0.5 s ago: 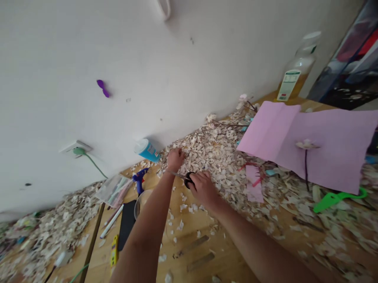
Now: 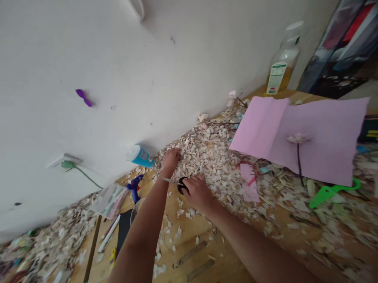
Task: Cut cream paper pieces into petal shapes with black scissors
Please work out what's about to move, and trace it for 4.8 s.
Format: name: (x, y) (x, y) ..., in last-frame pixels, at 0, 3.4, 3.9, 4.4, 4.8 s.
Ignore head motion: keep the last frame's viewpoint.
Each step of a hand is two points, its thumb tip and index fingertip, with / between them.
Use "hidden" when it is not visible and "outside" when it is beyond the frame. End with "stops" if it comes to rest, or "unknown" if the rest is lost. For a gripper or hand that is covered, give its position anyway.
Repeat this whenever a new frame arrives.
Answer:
black scissors: (178, 184) (193, 169) stops
right hand: (183, 188)/(183, 188) (193, 174)/(192, 176) stops

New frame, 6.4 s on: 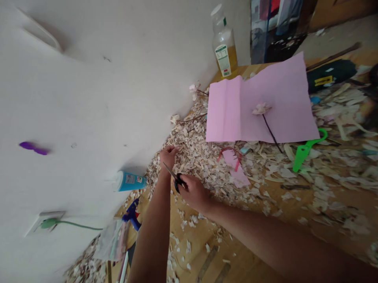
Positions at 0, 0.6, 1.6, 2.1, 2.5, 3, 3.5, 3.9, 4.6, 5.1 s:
black scissors: (175, 178) (181, 178) (181, 185) stops
small cream paper piece: hidden (172, 187) (173, 185) (176, 188) (171, 188) (160, 192) stops
left hand: (179, 147)/(178, 150) (168, 187)/(177, 190) (173, 187)/(174, 181) (176, 190)/(178, 187) (171, 189)/(172, 187) (160, 193)/(164, 190) (161, 192)/(165, 190) stops
right hand: (179, 184)/(178, 186) (179, 186)/(176, 182) (179, 193)/(180, 185) (178, 188)/(183, 181) (177, 189)/(183, 182) (185, 191)/(187, 183) stops

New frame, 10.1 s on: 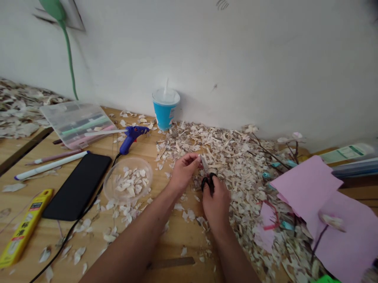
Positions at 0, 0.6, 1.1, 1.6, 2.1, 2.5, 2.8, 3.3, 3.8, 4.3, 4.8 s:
left hand: (202, 159)/(201, 159) (204, 159)/(202, 159) (205, 160)/(202, 161) (202, 159)/(203, 162) (199, 161)/(201, 167) (201, 159)/(202, 160) (202, 159)/(201, 162) (202, 159)/(201, 164) (199, 160)/(202, 162) stops

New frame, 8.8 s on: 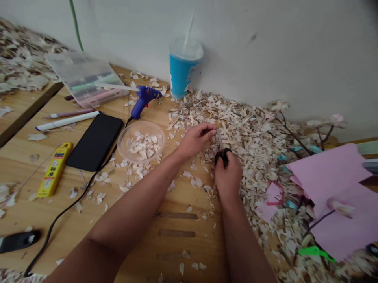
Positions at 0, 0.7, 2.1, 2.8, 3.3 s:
black scissors: (221, 149) (222, 147) (225, 144) (260, 161) (257, 157)
left hand: (217, 131)/(216, 134) (219, 132)/(217, 133) (137, 125)/(136, 125) (222, 132)/(226, 120) (230, 111)/(235, 99)
right hand: (220, 157)/(220, 153) (219, 157)/(220, 154) (225, 153)/(224, 150) (251, 162)/(260, 151) (247, 162)/(255, 151)

